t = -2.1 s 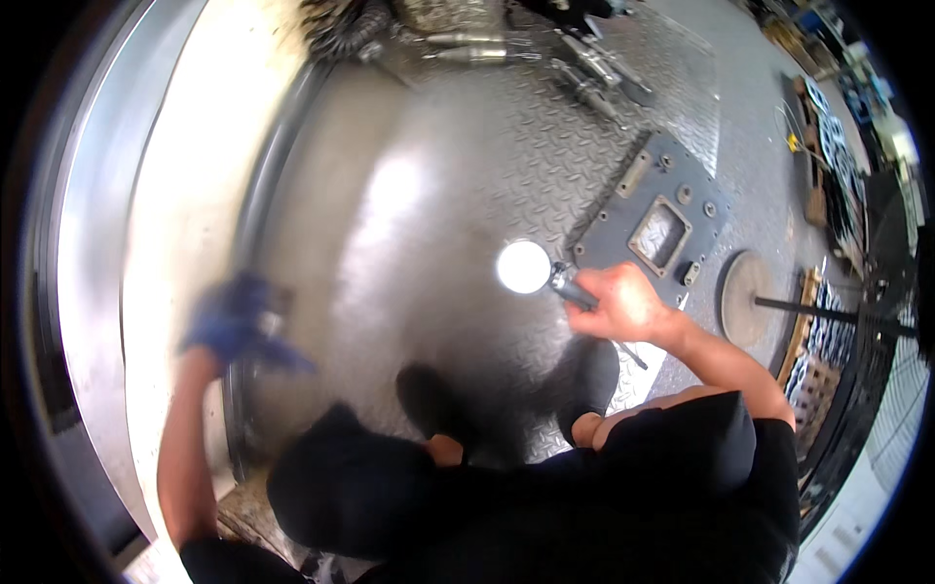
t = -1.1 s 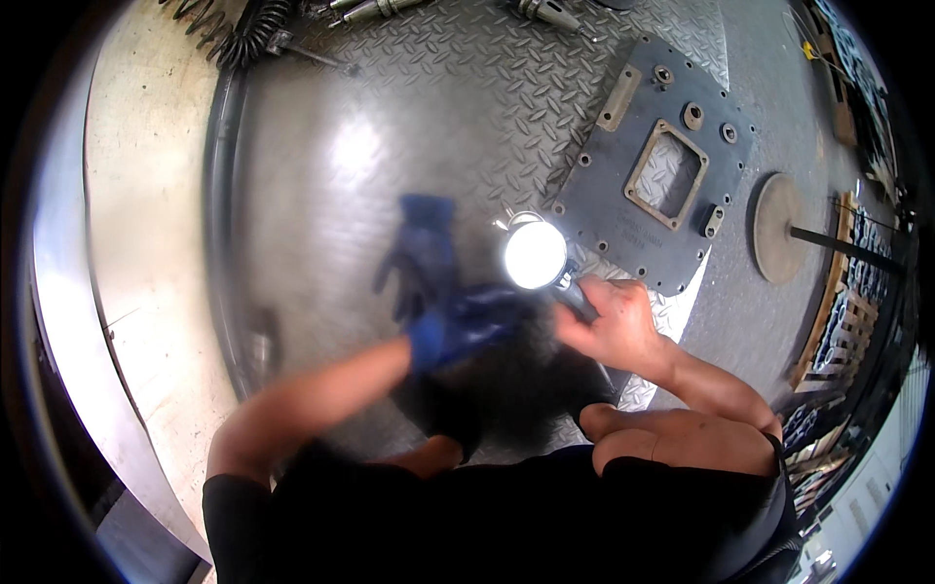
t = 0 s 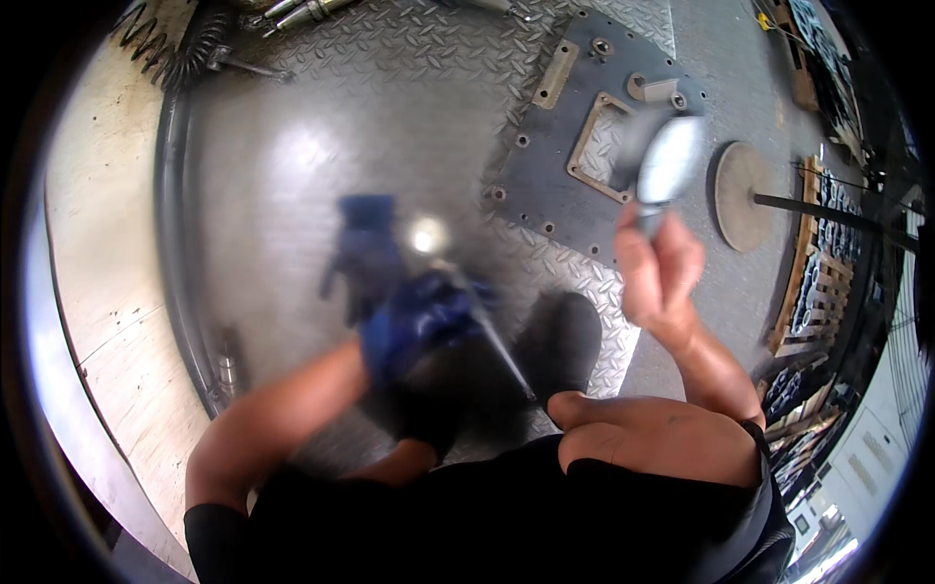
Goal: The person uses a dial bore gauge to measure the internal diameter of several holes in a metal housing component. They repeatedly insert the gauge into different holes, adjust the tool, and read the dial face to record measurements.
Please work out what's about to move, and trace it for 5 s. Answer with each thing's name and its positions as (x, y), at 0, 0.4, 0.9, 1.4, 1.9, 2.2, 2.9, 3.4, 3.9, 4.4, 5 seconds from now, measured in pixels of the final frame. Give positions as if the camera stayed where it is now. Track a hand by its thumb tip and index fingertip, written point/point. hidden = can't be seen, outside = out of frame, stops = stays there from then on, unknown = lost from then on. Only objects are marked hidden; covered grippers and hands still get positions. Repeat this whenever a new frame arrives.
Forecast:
large dial bore gauge: (650, 216) (754, 212) (764, 236) (750, 134) (727, 93) (720, 91) (716, 93) (719, 87) (721, 68) (723, 57) (721, 59)
right hand: (622, 230)/(626, 233) (719, 188)/(722, 178) (739, 205)/(736, 201) (716, 111)/(714, 113) (697, 75)/(697, 77) (689, 73)/(689, 75) (688, 75)/(688, 78) (691, 70)/(688, 76) (694, 56)/(685, 66) (693, 47)/(684, 58) (693, 48)/(684, 59)

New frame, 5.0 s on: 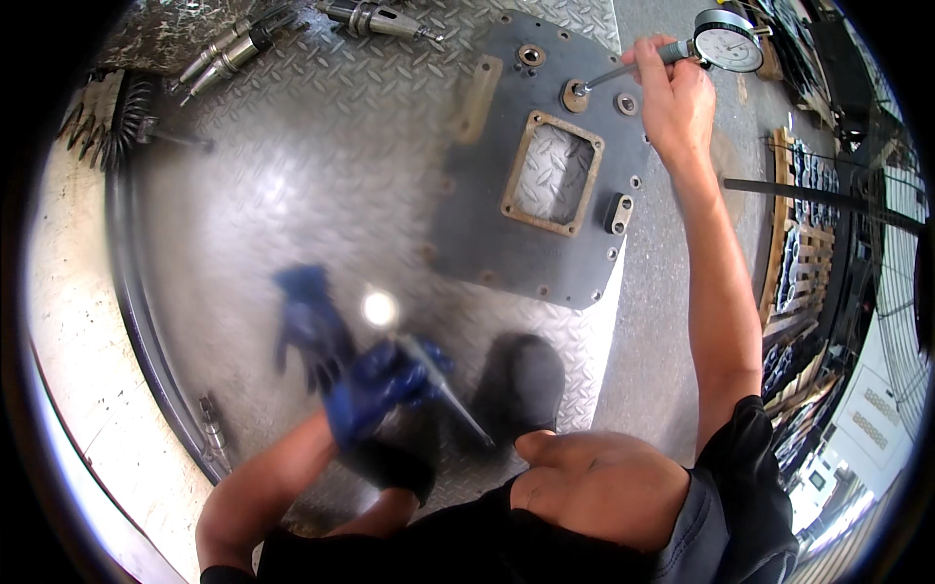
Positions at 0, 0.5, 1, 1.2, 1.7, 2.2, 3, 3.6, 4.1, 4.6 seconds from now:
large dial bore gauge: (676, 51) (665, 46) (661, 54) (662, 52) (660, 52) (659, 47) (662, 68) (665, 72) (669, 54) (664, 49)
right hand: (640, 42)/(631, 55) (632, 40)/(629, 53) (630, 46)/(628, 62) (631, 44)/(629, 59) (630, 45)/(629, 59) (630, 41)/(629, 54) (632, 57)/(630, 66) (631, 61)/(627, 70) (636, 45)/(631, 61) (632, 40)/(626, 57)

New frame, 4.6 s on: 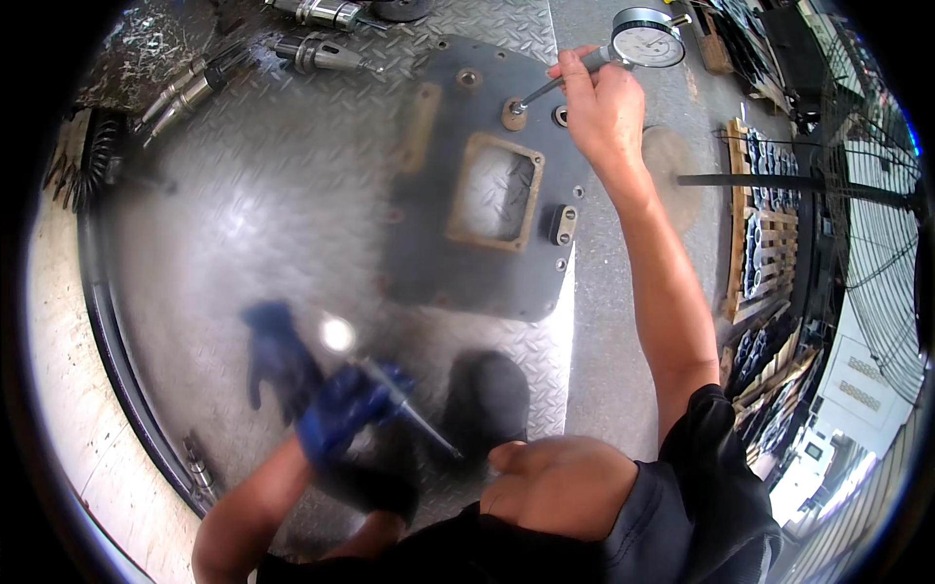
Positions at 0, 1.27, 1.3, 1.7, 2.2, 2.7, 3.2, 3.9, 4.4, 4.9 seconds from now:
large dial bore gauge: (596, 58) (593, 64) (595, 64) (594, 64) (555, 136) (537, 248) (719, 297) (650, 179) (662, 113) (626, 88)
small dial bore gauge: (387, 384) (386, 384) (386, 384) (329, 387) (334, 411) (401, 354) (459, 266) (417, 273) stops
left hand: (378, 389)/(389, 371) (379, 387)/(389, 371) (380, 387)/(389, 370) (336, 406)/(336, 383) (335, 422)/(334, 401) (406, 377)/(405, 331) (470, 295)/(480, 264) (422, 295)/(432, 271) stops
right hand: (563, 54)/(560, 70) (561, 60)/(560, 76) (561, 60)/(560, 76) (564, 58)/(566, 71) (505, 132)/(495, 131) (503, 266)/(492, 260) (686, 297)/(683, 281) (621, 189)/(611, 184) (639, 122)/(631, 107) (578, 93)/(589, 70)

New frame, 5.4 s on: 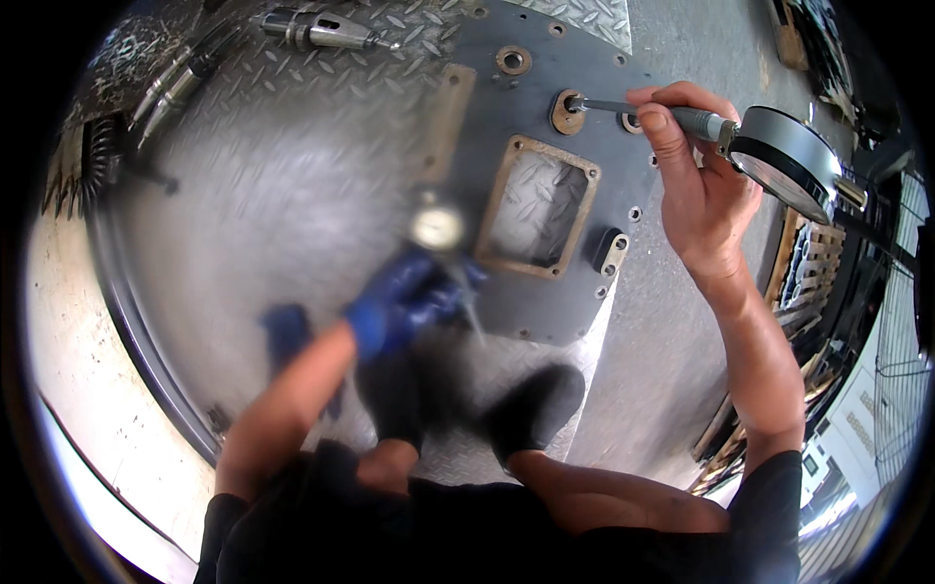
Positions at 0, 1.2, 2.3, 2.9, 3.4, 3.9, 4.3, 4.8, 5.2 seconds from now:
small dial bore gauge: (457, 276) (461, 264) stops
left hand: (449, 264)/(467, 262) (461, 289)/(472, 256) stops

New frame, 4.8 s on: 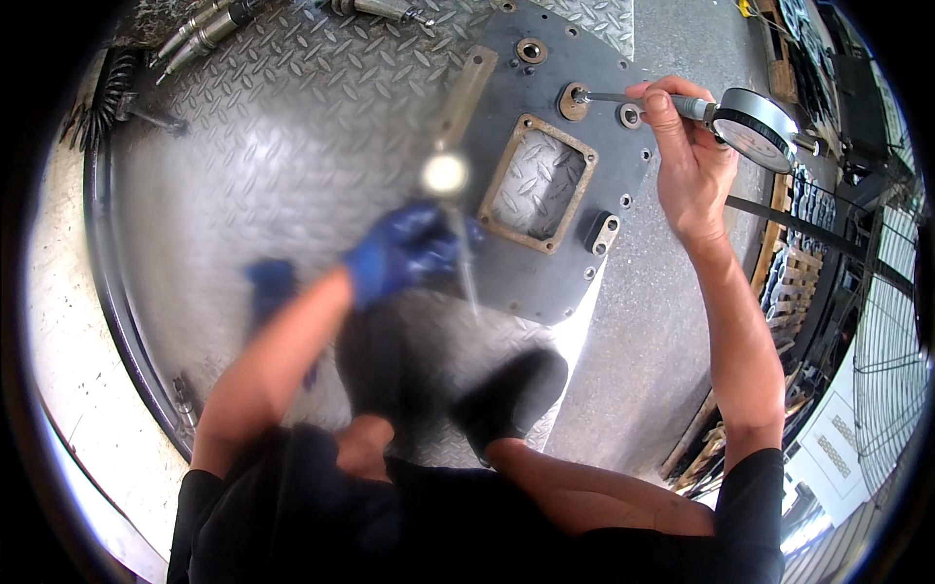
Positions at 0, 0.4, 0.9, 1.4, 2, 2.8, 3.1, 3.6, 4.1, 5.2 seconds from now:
large dial bore gauge: (692, 108) (696, 100) (697, 94) (701, 88) (699, 81) (697, 81) (699, 88) (699, 86) (705, 89) (697, 98)
small dial bore gauge: (457, 229) (457, 229) (457, 229) (456, 231) (456, 230) (457, 230) (459, 229) (459, 229) (457, 234) (442, 264)
left hand: (450, 249)/(466, 228) (454, 250)/(471, 227) (456, 252)/(467, 229) (457, 252)/(471, 227) (454, 248)/(471, 226) (458, 249)/(473, 228) (453, 251)/(469, 229) (453, 251)/(470, 230) (448, 261)/(465, 238) (434, 284)/(454, 263)
right hand: (647, 96)/(647, 84) (648, 87)/(649, 80) (649, 81)/(649, 76) (654, 72)/(651, 69) (654, 65)/(651, 65) (649, 67)/(649, 67) (654, 69)/(651, 68) (654, 70)/(652, 67) (659, 73)/(655, 72) (665, 97)/(664, 91)

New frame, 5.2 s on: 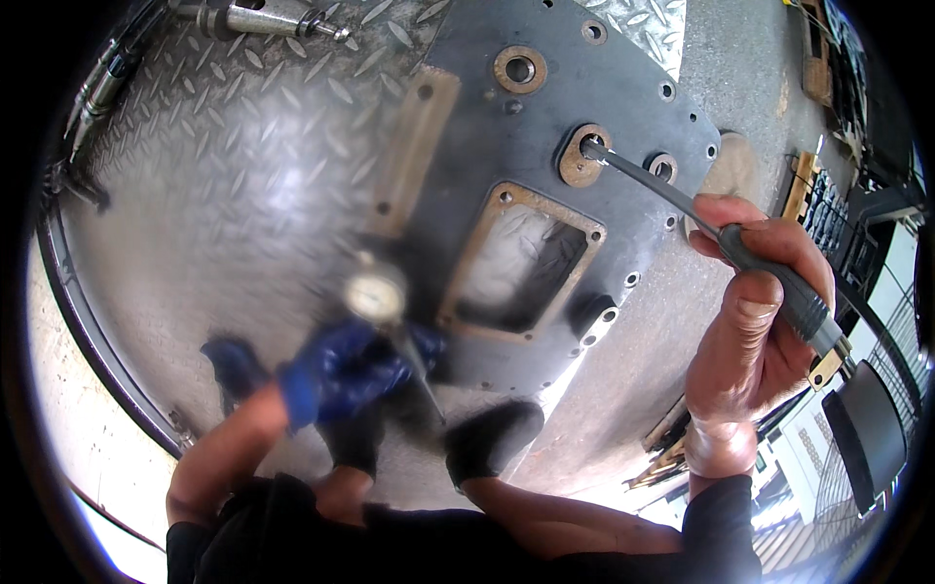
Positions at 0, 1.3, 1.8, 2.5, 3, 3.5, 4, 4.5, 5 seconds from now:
large dial bore gauge: (789, 292) (792, 287) (790, 285) (793, 285) (784, 254) (768, 213) (766, 196) (764, 192) (765, 189)
small dial bore gauge: (405, 346) (407, 345) (407, 345) (408, 339) (402, 327) (404, 315) stops
left hand: (397, 373)/(419, 343) (402, 371)/(420, 343) (401, 369)/(424, 343) (401, 365)/(428, 340) (400, 348)/(416, 317) (401, 333)/(416, 306) stops
right hand: (744, 293)/(738, 218) (732, 273)/(752, 216) (725, 267)/(749, 212) (723, 256)/(744, 205) (715, 222)/(725, 190) (714, 192)/(707, 174) (719, 180)/(707, 160) (715, 176)/(706, 153) (714, 172)/(706, 147)

